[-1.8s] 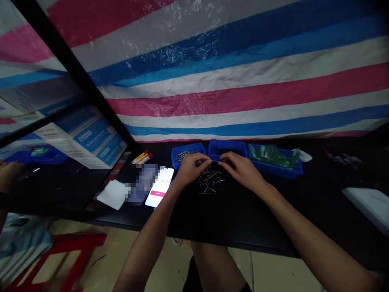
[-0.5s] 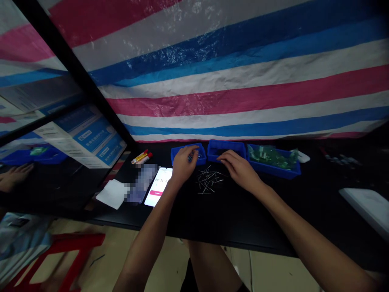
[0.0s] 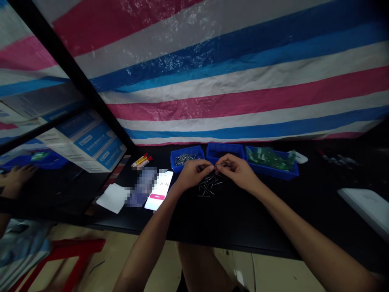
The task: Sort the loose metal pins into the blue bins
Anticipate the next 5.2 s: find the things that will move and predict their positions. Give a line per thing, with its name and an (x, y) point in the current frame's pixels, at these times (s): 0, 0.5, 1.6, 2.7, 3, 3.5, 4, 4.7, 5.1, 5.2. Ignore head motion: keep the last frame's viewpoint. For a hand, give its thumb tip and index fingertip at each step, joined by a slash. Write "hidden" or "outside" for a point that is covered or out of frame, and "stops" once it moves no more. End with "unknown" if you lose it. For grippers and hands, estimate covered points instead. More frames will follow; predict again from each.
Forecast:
thin metal pin: (215, 166) (207, 159) (215, 166) (201, 157) hidden hidden hidden hidden hidden hidden
left hand: (214, 167)/(215, 168) (207, 160)/(206, 159) (214, 167)/(213, 165) (203, 157)/(203, 161) (187, 151)/(179, 139) (190, 152)/(186, 144) (194, 154)/(195, 153) (211, 166)/(211, 169) stops
right hand: (217, 167)/(219, 166) (218, 164)/(217, 159) (219, 168)/(216, 166) (216, 172)/(214, 169) (221, 176)/(219, 178) (222, 176)/(219, 176) (222, 171)/(221, 173) (218, 169)/(215, 170) (219, 168)/(215, 168) (219, 167)/(214, 167)

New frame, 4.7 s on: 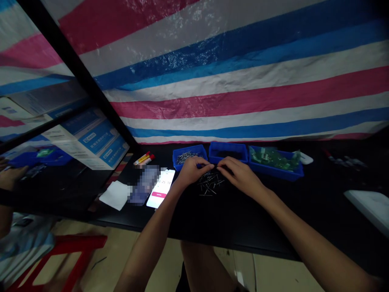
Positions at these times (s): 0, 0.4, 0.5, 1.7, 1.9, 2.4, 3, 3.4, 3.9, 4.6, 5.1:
thin metal pin: (216, 166) (217, 165) (216, 165) (212, 163) (212, 163) (210, 162) (217, 164) (216, 164) (205, 155) hidden hidden
left hand: (214, 166)/(213, 168) (215, 166)/(215, 168) (215, 166)/(216, 168) (212, 161)/(213, 165) (212, 161)/(213, 166) (210, 160)/(211, 165) (215, 168)/(213, 166) (213, 164)/(212, 164) (201, 155)/(200, 156) (185, 146)/(186, 145) (206, 156)/(208, 158)
right hand: (221, 168)/(217, 169) (221, 167)/(217, 167) (222, 166)/(216, 166) (233, 157)/(230, 152) (224, 170)/(220, 168) (225, 178)/(225, 179) (224, 164)/(222, 165) (223, 164)/(220, 165) (222, 164)/(219, 164) (221, 178)/(220, 180) (220, 173)/(219, 176)

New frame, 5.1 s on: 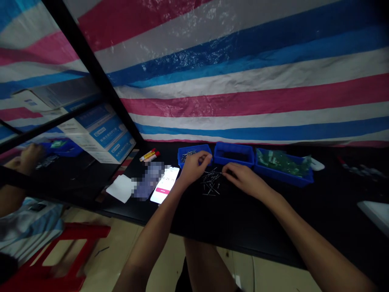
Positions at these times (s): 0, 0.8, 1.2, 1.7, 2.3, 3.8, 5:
thin metal pin: hidden (221, 166) (217, 158) (216, 156) (215, 155) (215, 160) (220, 167)
left hand: (212, 156)/(213, 158) (218, 166)/(217, 166) (214, 157)/(213, 162) (211, 157)/(210, 155) (211, 157)/(210, 155) (214, 160)/(215, 161) (221, 166)/(218, 171)
right hand: (225, 174)/(224, 176) (227, 167)/(225, 166) (225, 169)/(224, 165) (223, 175)/(222, 174) (221, 181)/(215, 178) (226, 171)/(225, 167) (224, 169)/(222, 169)

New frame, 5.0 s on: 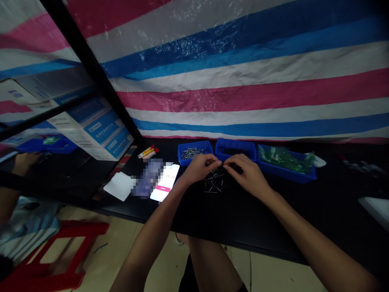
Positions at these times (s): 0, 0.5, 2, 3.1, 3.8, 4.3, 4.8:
thin metal pin: (222, 164) (211, 151) (213, 153) (225, 167) (224, 164) (222, 159) (220, 159)
left hand: (223, 163)/(220, 168) (211, 149)/(211, 154) (214, 153)/(214, 159) (225, 167)/(224, 169) (224, 164)/(225, 165) (221, 158)/(222, 162) (220, 158)/(219, 164)
right hand: (227, 166)/(224, 166) (228, 166)/(227, 168) (231, 180)/(230, 180) (227, 166)/(224, 163) (225, 165)/(225, 163) (228, 163)/(228, 163) (231, 162)/(230, 160)

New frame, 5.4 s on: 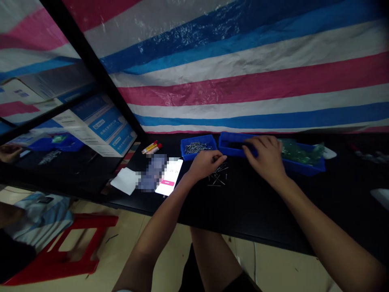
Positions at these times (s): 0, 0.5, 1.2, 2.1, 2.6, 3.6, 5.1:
thin metal pin: (227, 157) (224, 155) (224, 155) (227, 156) (222, 149) (218, 148) (227, 158)
left hand: (227, 157)/(224, 162) (225, 154)/(222, 160) (225, 155)/(222, 160) (226, 157)/(224, 157) (222, 150)/(220, 149) (220, 147)/(219, 151) (226, 156)/(224, 161)
right hand: (246, 147)/(244, 142) (225, 171)/(225, 171) (227, 169)/(227, 170) (229, 161)/(228, 149) (229, 161)/(227, 151) (225, 166)/(219, 148) (231, 161)/(230, 162)

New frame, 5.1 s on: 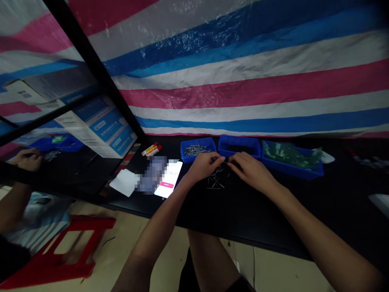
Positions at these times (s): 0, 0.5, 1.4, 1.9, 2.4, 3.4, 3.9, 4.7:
thin metal pin: (226, 161) (228, 158) (210, 143) hidden hidden hidden hidden hidden
left hand: (225, 159)/(223, 163) (225, 158)/(223, 160) (208, 145)/(207, 147) (209, 147)/(210, 144) (215, 151)/(217, 149) (227, 160)/(227, 164) (230, 161)/(229, 165) (225, 155)/(224, 162)
right hand: (230, 164)/(229, 165) (230, 162)/(229, 156) (225, 169)/(224, 168) (225, 173)/(225, 173) (226, 168)/(227, 171) (230, 163)/(228, 167) (230, 163)/(227, 162) (235, 159)/(232, 158)

